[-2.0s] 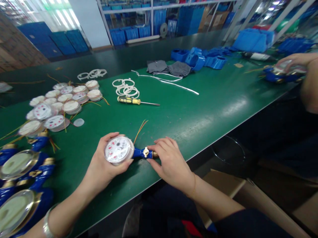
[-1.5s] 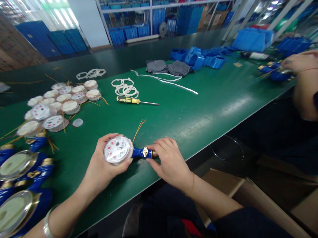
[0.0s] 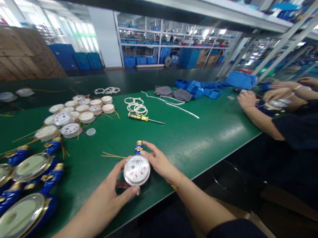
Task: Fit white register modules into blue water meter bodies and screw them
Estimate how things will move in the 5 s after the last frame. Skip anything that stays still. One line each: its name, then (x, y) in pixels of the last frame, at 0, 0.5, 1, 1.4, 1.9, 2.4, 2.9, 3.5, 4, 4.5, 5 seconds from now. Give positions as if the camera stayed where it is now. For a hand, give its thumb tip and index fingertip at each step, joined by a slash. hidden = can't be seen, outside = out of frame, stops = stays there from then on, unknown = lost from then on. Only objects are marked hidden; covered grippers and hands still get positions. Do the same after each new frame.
yellow and black screwdriver: (144, 118) (144, 118) (144, 118) (144, 118) (144, 118) (144, 118) (144, 118) (144, 118) (144, 118) (143, 117) (152, 105)
right hand: (141, 151)/(140, 143) (139, 154)/(142, 147) (142, 155)/(142, 146) (145, 184)/(138, 156) (145, 191)/(140, 159) (150, 163)/(143, 152) (147, 155)/(141, 153) (144, 178)/(142, 153) (145, 185)/(140, 155) (143, 121)/(146, 119) (147, 114)/(142, 113)

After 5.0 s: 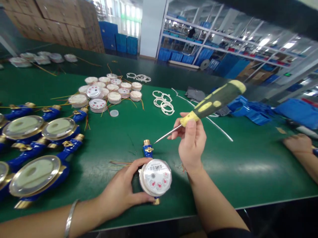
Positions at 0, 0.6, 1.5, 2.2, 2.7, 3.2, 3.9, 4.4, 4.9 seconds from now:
yellow and black screwdriver: (201, 111) (200, 127) (197, 126) (199, 124) (200, 125) (202, 126) (161, 135) (151, 135) (151, 135)
left hand: (154, 198)/(150, 162) (151, 199)/(149, 163) (151, 195)/(150, 162) (152, 196)/(151, 163) (151, 196)/(150, 162) (150, 196)/(149, 163) (149, 196)/(148, 162) (150, 193)/(148, 159) (145, 192)/(146, 154)
right hand: (191, 119)/(181, 116) (184, 128)/(179, 125) (177, 130)/(177, 129) (176, 131)/(178, 130) (180, 130)/(182, 130) (184, 127)/(184, 129) (158, 139)/(160, 130) (165, 141)/(160, 131) (140, 190)/(150, 162)

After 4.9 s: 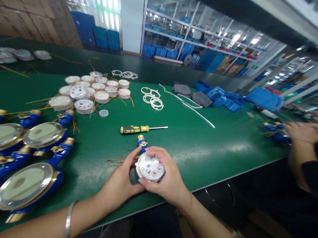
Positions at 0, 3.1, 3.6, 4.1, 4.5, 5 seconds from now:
blue water meter with white register: (150, 165) (225, 121) stops
blue water meter body with brass fittings: hidden (21, 209) (21, 209) (21, 209) (76, 187) (128, 161)
white register module with red dials: (84, 106) (84, 106) (80, 108) (96, 102) (165, 102) (154, 146)
right hand: (140, 180)/(145, 154) (104, 134)/(102, 114) (46, 107)/(51, 100) (73, 100)/(73, 89) (172, 94)/(164, 82) (150, 160)/(149, 144)

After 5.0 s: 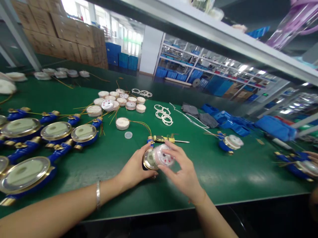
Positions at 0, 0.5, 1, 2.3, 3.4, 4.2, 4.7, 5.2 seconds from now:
blue water meter body with brass fittings: (151, 159) (151, 158) (152, 158) (154, 168) (151, 169) (156, 168) (160, 168) (159, 168)
white register module with red dials: (164, 156) (155, 155) (155, 155) (153, 164) (151, 165) (153, 163) (157, 165) (157, 165)
white plastic retaining ring: hidden hidden hidden (168, 119) (164, 122) (151, 163) (151, 166) (151, 166)
left hand: (156, 173)/(151, 144) (155, 171)/(154, 148) (155, 169)/(154, 147) (153, 179)/(151, 155) (153, 181)/(151, 155) (155, 180)/(150, 142) (156, 178)/(153, 146) (157, 179)/(153, 148)
right hand: (163, 165)/(164, 151) (150, 164)/(151, 152) (150, 163)/(151, 152) (166, 126)/(168, 123) (172, 118)/(170, 115) (161, 154)/(154, 149) (172, 160)/(165, 158) (165, 165)/(158, 152)

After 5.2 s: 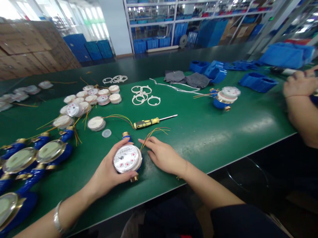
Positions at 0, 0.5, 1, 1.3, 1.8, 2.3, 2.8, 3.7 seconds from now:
blue water meter body with brass fittings: (128, 162) (128, 162) (135, 159) (135, 164) (133, 168) (134, 165) (135, 163) (135, 162)
left hand: (136, 171)/(127, 139) (134, 171)/(127, 144) (135, 169)/(126, 141) (136, 167)/(125, 141) (139, 166)/(124, 142) (128, 176)/(121, 138) (133, 173)/(129, 140) (134, 173)/(128, 142)
right hand: (149, 150)/(138, 140) (130, 142)/(126, 140) (165, 159)/(152, 149) (157, 178)/(154, 167) (145, 190)/(152, 182) (151, 184)/(154, 172) (155, 176)/(155, 162) (155, 175)/(155, 162)

